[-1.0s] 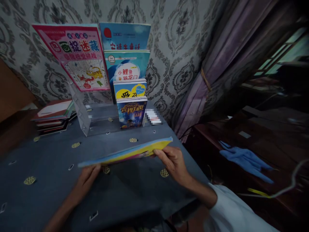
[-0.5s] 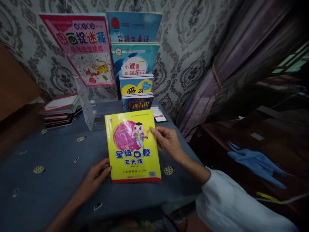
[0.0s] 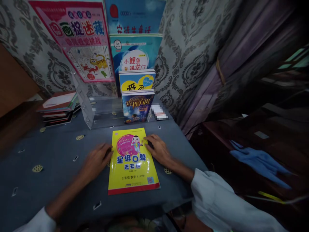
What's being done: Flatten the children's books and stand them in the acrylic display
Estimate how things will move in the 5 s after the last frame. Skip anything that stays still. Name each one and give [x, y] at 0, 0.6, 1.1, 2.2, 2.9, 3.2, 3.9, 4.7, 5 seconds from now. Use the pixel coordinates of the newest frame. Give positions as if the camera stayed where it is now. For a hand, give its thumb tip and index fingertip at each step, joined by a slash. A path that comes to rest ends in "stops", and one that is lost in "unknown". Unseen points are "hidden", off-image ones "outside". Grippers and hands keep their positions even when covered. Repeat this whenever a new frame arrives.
left hand: [113, 152]/[114, 150] [119, 141]/[119, 135] [117, 141]/[119, 135] [119, 141]/[122, 135] [134, 141]/[136, 133] [139, 139]/[141, 130] [142, 138]/[145, 132] [143, 140]/[147, 136] [143, 141]/[147, 136]
right hand: [146, 144]/[142, 140] [145, 141]/[139, 139] [121, 148]/[117, 138] [138, 141]/[137, 133] [139, 141]/[137, 133] [141, 139]/[138, 130] [145, 145]/[141, 137] [145, 150]/[141, 141] [146, 157]/[142, 147]

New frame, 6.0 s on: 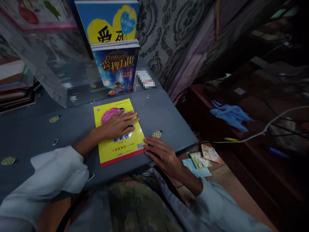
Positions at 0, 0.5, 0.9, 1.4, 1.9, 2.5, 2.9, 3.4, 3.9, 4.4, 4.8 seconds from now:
yellow math workbook: [119, 131] [118, 127] [117, 126] [118, 128] [117, 125] [117, 127] [118, 129] [121, 128] [118, 129] [115, 131] [88, 140]
left hand: [135, 129]/[141, 120] [136, 135]/[141, 125] [140, 144]/[144, 132] [141, 159]/[147, 141] [126, 175]/[133, 151] [109, 151]/[111, 129] [105, 117]/[102, 106] [101, 116]/[99, 109] [95, 110]/[95, 107] [93, 115]/[93, 117] [48, 114]/[67, 113]
right hand: [147, 153]/[140, 147] [144, 142]/[138, 141] [147, 145]/[141, 144] [150, 150]/[142, 146] [149, 150]/[142, 146] [149, 149]/[141, 146] [133, 139]/[128, 134] [124, 115]/[122, 105] [129, 130]/[124, 119] [124, 129]/[124, 116] [100, 127]/[97, 126]

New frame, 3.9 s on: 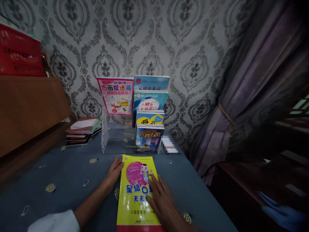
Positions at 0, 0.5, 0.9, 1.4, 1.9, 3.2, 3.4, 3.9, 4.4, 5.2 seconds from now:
yellow math workbook: [139, 189] [136, 189] [122, 187] [123, 178] [117, 155] [114, 153] [113, 153] [111, 101] [114, 84] [116, 89]
left hand: [126, 161]/[124, 158] [124, 166]/[122, 167] [112, 160]/[114, 160] [107, 182]/[111, 157] [102, 162]/[108, 148] [101, 151]/[103, 146] [100, 154]/[102, 148] [97, 106]/[96, 99] [103, 91]/[101, 84] [106, 95]/[104, 89]
right hand: [149, 196]/[146, 179] [145, 191]/[146, 175] [132, 180]/[126, 177] [132, 177]/[130, 165] [127, 155]/[125, 151] [123, 153]/[120, 152] [124, 154]/[120, 152] unknown

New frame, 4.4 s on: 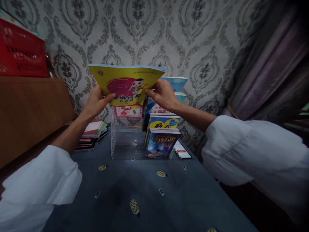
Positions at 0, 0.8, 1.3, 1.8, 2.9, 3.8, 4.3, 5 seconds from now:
yellow math workbook: [127, 86] [127, 91] [127, 93] [128, 95] [129, 96] stops
red-brown book with pale text panel: [93, 127] [93, 127] [93, 127] [93, 127] [93, 127] [93, 127] [90, 128] [91, 137]

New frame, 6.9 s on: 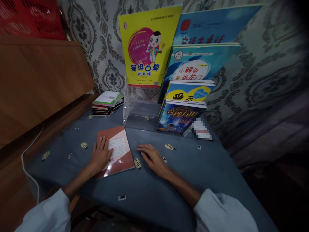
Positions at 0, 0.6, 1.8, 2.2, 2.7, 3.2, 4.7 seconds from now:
red-brown book with pale text panel: [114, 150] [142, 163] [147, 163] [148, 163] [150, 163] [149, 163] [142, 163]
left hand: [111, 148]/[108, 139] [141, 161]/[140, 147] [152, 144]/[154, 136] [161, 149]/[161, 139] [170, 157]/[174, 149] [171, 157]/[175, 150] [162, 153]/[163, 143]
right hand: [142, 152]/[135, 151] [151, 154]/[143, 150] [172, 147]/[166, 144] [178, 151]/[171, 147] [182, 150]/[176, 143] [182, 150]/[175, 146] [175, 156]/[169, 153]

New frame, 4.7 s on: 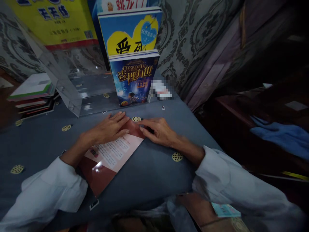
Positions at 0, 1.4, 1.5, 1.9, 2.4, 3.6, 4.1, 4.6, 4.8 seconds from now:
red-brown book with pale text panel: [109, 151] [108, 142] [107, 142] [107, 142] [106, 141] [106, 146] [111, 146] [115, 140] [114, 140]
left hand: [129, 130]/[129, 118] [142, 157]/[144, 138] [141, 154]/[144, 138] [140, 147]/[139, 137] [139, 146]/[137, 139] [128, 139]/[131, 125] [121, 129]/[120, 120] [120, 124]/[117, 115] [119, 123]/[117, 115]
right hand: [141, 128]/[136, 126] [141, 125]/[137, 129] [140, 126]/[137, 130] [142, 137]/[136, 134] [142, 143]/[137, 136] [140, 139]/[133, 133] [132, 120]/[129, 119] [128, 113]/[123, 112] [131, 117]/[123, 117]

